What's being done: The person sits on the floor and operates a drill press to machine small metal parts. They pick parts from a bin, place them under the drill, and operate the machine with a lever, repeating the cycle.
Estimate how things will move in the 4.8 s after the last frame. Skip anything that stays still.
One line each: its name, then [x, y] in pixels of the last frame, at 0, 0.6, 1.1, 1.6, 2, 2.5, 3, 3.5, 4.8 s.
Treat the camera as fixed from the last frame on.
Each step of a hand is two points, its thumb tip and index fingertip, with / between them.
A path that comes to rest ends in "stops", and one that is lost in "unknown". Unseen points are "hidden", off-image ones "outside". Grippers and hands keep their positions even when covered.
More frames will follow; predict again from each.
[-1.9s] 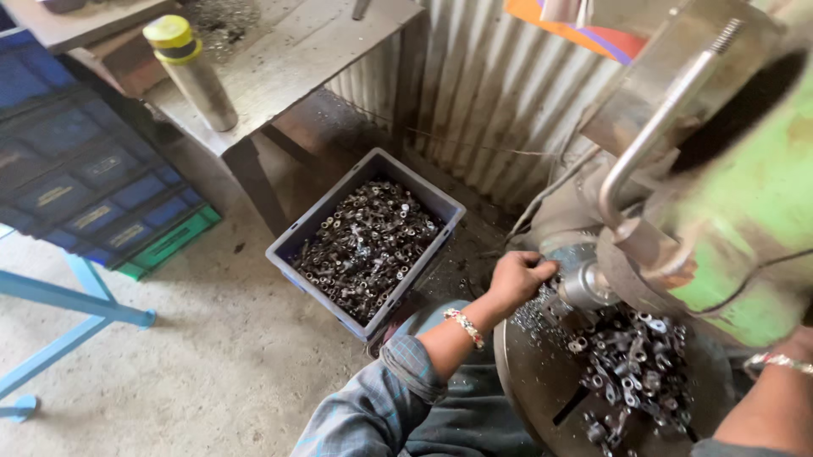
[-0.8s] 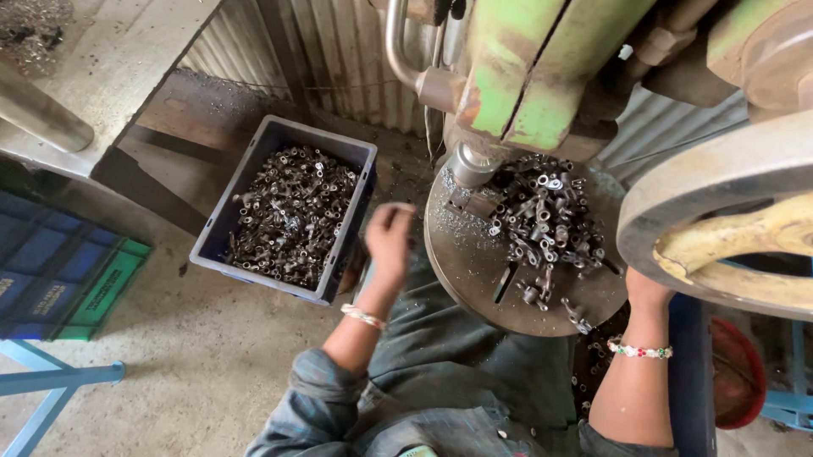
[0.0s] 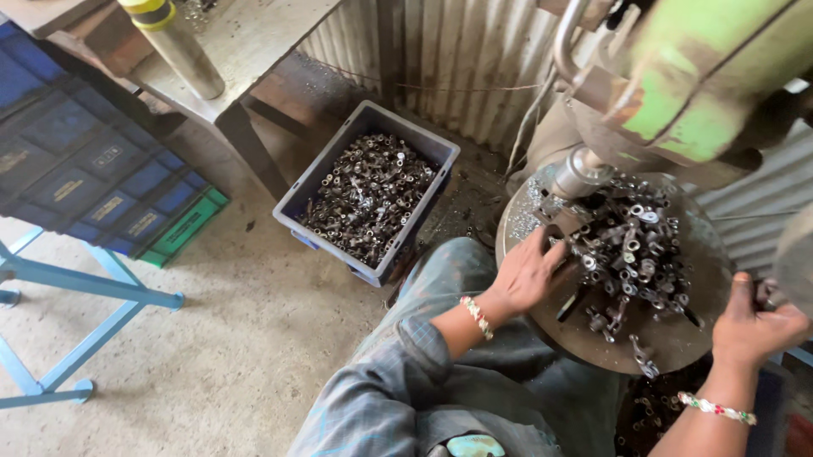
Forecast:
drill press feed lever: [770, 293] [782, 301] outside outside outside outside outside hidden hidden
large yellow-spoked handwheel: [798, 260] outside outside outside outside outside outside hidden outside
small metal rocker arm: [555, 237] [532, 202] [548, 198] [547, 200] [522, 181] [531, 189] [539, 203] [550, 199] hidden
left hand: [564, 268]/[561, 246] [521, 204]/[527, 195] [542, 189]/[552, 190] [548, 196]/[547, 196] [510, 172]/[510, 173] [531, 170]/[520, 189] [544, 188]/[535, 204] [560, 182]/[554, 196] [584, 337]/[598, 323]
right hand: [737, 277]/[755, 286] [745, 273]/[787, 283] [767, 280]/[794, 287] outside [772, 254]/[786, 260] [754, 260]/[772, 268] [771, 257]/[783, 269] outside [731, 277]/[771, 272]

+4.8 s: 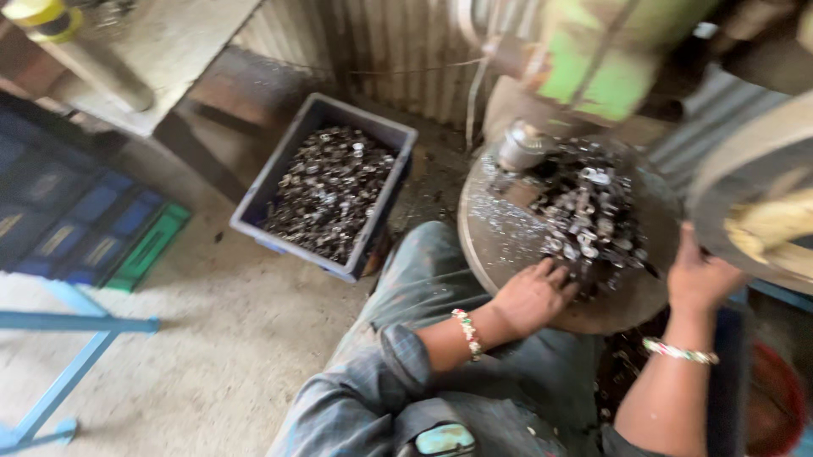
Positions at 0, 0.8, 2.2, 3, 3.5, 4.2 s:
drill press feed lever: hidden [798, 209] outside [734, 229] outside [755, 232]
large yellow-spoked handwheel: [765, 209] outside outside outside outside outside
small metal rocker arm: hidden [491, 173] [497, 169] [483, 157] [500, 173] [442, 148]
left hand: [558, 302]/[570, 287] [496, 170]/[491, 167] [504, 167]/[504, 169] [495, 145]/[479, 163] [510, 165]/[504, 184] [426, 134]/[441, 148]
right hand: [687, 226]/[723, 216] [706, 222]/[735, 237] [754, 131]/[768, 144] [708, 221]/[727, 224] [748, 174]/[755, 185] [717, 201]/[733, 211]

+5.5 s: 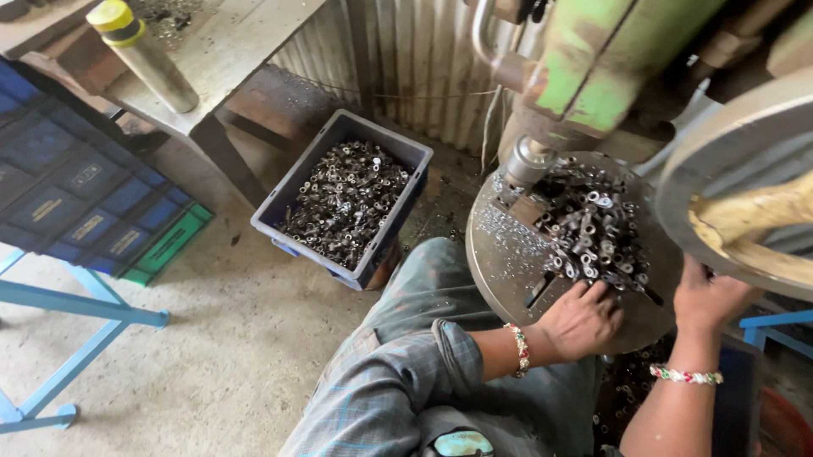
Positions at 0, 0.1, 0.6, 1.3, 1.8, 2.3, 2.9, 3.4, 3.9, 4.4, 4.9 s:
drill press feed lever: hidden hidden hidden [808, 261] [803, 199] [716, 263] [754, 251] [791, 241] [784, 271] [778, 298] [766, 272]
large yellow-spoked handwheel: [752, 197] [748, 196] [802, 265] outside outside [794, 270] [809, 248] [794, 346] [801, 303] [807, 261] [788, 264]
small metal rocker arm: hidden hidden [491, 209] [507, 195] [512, 196] [494, 179] [493, 185] [502, 202] [516, 205] [516, 189] [510, 186]
left hand: [608, 330]/[608, 317] [603, 328]/[613, 309] [486, 216]/[489, 201] [500, 194]/[507, 190] [510, 196]/[514, 192] [476, 166]/[480, 165] [487, 172]/[484, 182] [504, 188]/[501, 198] [522, 185]/[522, 194] [507, 179]/[504, 191] [503, 170]/[502, 179]
right hand: [687, 240]/[716, 231] [692, 248]/[732, 235] [701, 255]/[746, 250] [715, 267]/[735, 274] [785, 154]/[786, 173] [749, 226]/[753, 224] [696, 251]/[724, 241] [729, 225]/[734, 244] [747, 138]/[760, 150] [730, 291]/[740, 296] [720, 258]/[756, 257]

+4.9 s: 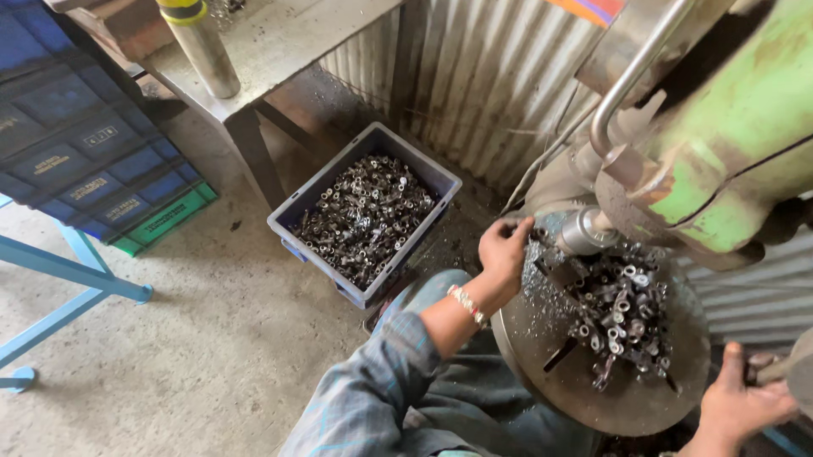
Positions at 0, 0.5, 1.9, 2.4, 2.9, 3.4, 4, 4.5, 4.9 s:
drill press feed lever: [774, 371] [805, 348] [693, 395] [811, 343] [805, 370] outside [808, 365] outside outside
large yellow-spoked handwheel: [802, 371] outside [502, 206] [808, 430] outside outside outside outside outside
small metal rocker arm: [535, 235] [373, 211] hidden hidden hidden hidden hidden hidden hidden
small metal rocker arm: [603, 372] [603, 372] hidden [521, 237] [526, 244] [541, 244] [508, 213] [524, 229] [537, 245]
left hand: [532, 218]/[528, 225] [381, 202]/[385, 204] [503, 251]/[500, 247] [504, 230]/[502, 241] [518, 231]/[510, 247] [550, 236]/[532, 245] [501, 207]/[502, 215] [525, 217]/[512, 233] [534, 233]/[527, 254]
right hand: [730, 347]/[765, 353] [708, 359]/[723, 364] [633, 308]/[637, 325] [718, 351]/[730, 350] [709, 358]/[737, 376] [800, 292]/[800, 304] [768, 336]/[748, 353] [728, 339]/[723, 360] [736, 349]/[740, 366]

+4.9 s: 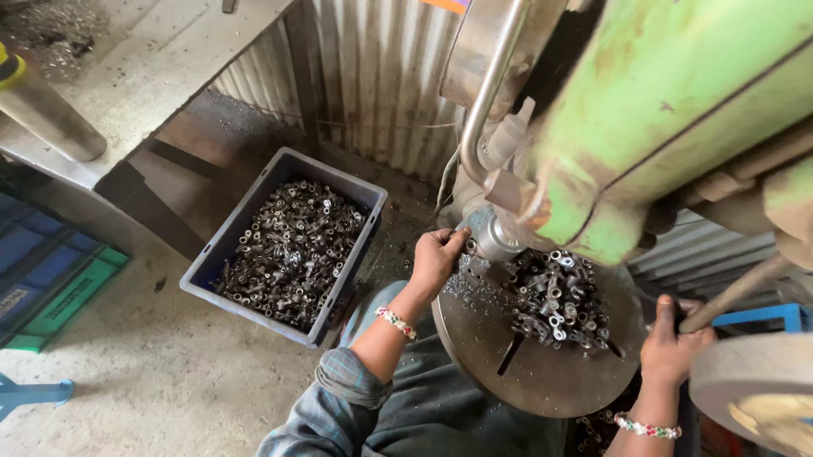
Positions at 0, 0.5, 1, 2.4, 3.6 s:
drill press feed lever: [733, 294] [722, 303] [712, 312] [668, 312] [737, 305]
large yellow-spoked handwheel: [762, 391] hidden hidden [737, 298] [764, 415]
small metal rocker arm: [469, 245] [483, 245] [375, 213] hidden hidden
small metal rocker arm: hidden hidden hidden [439, 261] [450, 248]
left hand: [466, 229]/[465, 251] [483, 229]/[484, 238] [367, 215]/[386, 212] [452, 259]/[444, 258] [450, 239]/[436, 246]
right hand: [664, 295]/[671, 310] [676, 181]/[683, 196] [661, 307]/[673, 311] [649, 294]/[678, 295] [663, 304]/[684, 319]

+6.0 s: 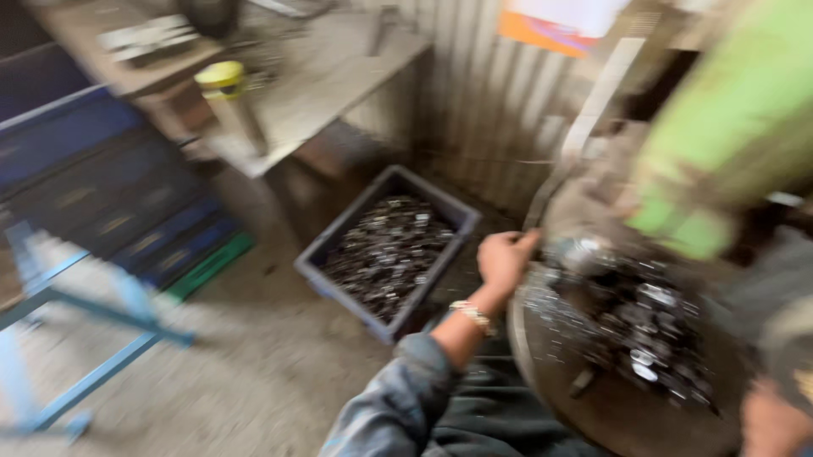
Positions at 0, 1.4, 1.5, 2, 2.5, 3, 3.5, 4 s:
large yellow-spoked handwheel: [790, 355] hidden hidden hidden outside outside outside outside
small metal rocker arm: [540, 244] [566, 267] [564, 263] [464, 255] hidden hidden hidden hidden
small metal rocker arm: hidden hidden hidden hidden hidden [560, 325] [543, 270] [555, 270]
left hand: [540, 234]/[533, 248] [571, 253]/[566, 263] [568, 247]/[565, 258] [453, 235]/[466, 239] [584, 369]/[580, 354] [583, 359]/[579, 347] [535, 274]/[537, 265] [552, 268]/[558, 264]
right hand: [791, 356]/outside [787, 251]/[807, 261] [795, 270]/outside [759, 367]/[792, 373] [742, 371]/[809, 368] [752, 367]/[780, 362] [770, 375]/[796, 389] [782, 385]/[807, 401]

